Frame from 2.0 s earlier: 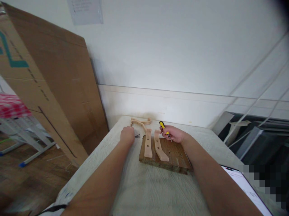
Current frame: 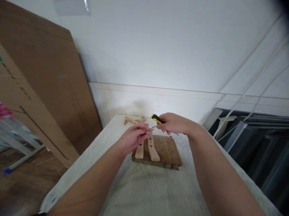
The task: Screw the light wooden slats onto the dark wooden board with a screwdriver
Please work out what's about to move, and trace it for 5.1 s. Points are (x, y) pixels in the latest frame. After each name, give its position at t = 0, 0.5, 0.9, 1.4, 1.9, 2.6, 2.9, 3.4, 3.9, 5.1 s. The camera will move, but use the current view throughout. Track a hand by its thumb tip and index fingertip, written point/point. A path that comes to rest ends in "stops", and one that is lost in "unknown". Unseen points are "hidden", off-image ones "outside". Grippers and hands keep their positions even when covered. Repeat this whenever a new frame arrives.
yellow and black screwdriver: (162, 122) (158, 125) (154, 128) (153, 129) (152, 127) (154, 130) (154, 131) stops
left hand: (147, 131)/(148, 126) (150, 133)/(151, 133) (148, 130)/(149, 129) (149, 133)/(149, 134) (148, 133)/(150, 135) (145, 129)/(146, 130) (143, 134)/(146, 134) (141, 135)/(149, 137) (140, 142)/(152, 144) (140, 144)/(152, 146)
right hand: (158, 128)/(160, 129) (154, 132)/(157, 132) (153, 135)/(151, 134) (152, 136)/(152, 137) (151, 134)/(154, 136) (154, 135)/(157, 138) (153, 136)/(156, 139) (152, 137)/(156, 139) (154, 139)/(155, 142) (152, 137)/(153, 133)

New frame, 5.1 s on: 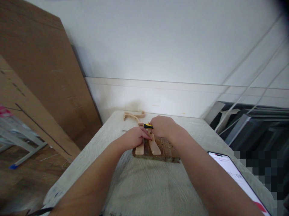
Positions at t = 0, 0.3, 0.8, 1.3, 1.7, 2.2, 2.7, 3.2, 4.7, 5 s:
yellow and black screwdriver: (152, 127) (153, 126) (153, 128) (164, 115) (170, 129) (173, 133) stops
left hand: (140, 139)/(153, 141) (140, 138)/(152, 140) (140, 138)/(153, 141) (139, 132)/(148, 134) (129, 132)/(133, 134) (136, 128)/(139, 131) (143, 139)/(151, 141) (141, 140)/(153, 142) (151, 136)/(154, 139) (144, 126)/(148, 132)
right hand: (152, 132)/(153, 128) (151, 129)/(154, 127) (154, 134)/(155, 134) (161, 119)/(162, 120) (172, 132)/(172, 135) (170, 125)/(170, 125) (159, 131)/(154, 131) (154, 131)/(151, 132) (172, 130)/(165, 126) (176, 132)/(164, 128)

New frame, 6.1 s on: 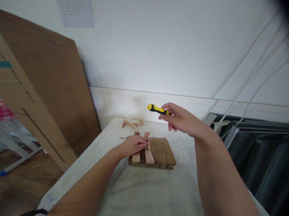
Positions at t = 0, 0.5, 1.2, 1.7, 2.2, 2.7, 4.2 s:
yellow and black screwdriver: (163, 112) (143, 129) (151, 126) (150, 127) stops
left hand: (148, 145)/(150, 149) (147, 144)/(144, 152) (148, 145)/(148, 151) stops
right hand: (162, 115)/(161, 114) (137, 128)/(141, 137) (149, 127)/(148, 120) (149, 128)/(148, 122) (149, 128)/(148, 122) (149, 126)/(145, 120) (148, 122)/(146, 116)

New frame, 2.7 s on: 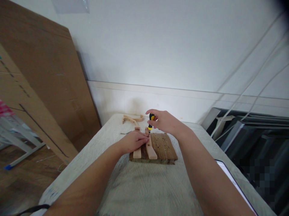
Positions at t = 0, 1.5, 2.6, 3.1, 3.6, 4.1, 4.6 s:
left hand: (150, 140)/(150, 147) (150, 141)/(149, 147) (147, 130)/(149, 129) (149, 131)/(150, 130) (149, 130)/(150, 128) (148, 131)/(149, 131) (149, 133)/(150, 132)

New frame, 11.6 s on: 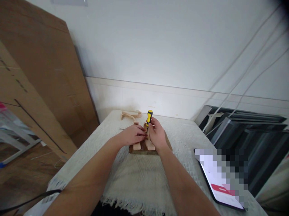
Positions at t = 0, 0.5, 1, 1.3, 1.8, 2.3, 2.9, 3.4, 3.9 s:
right hand: (150, 124)/(149, 118) (149, 124)/(148, 121) stops

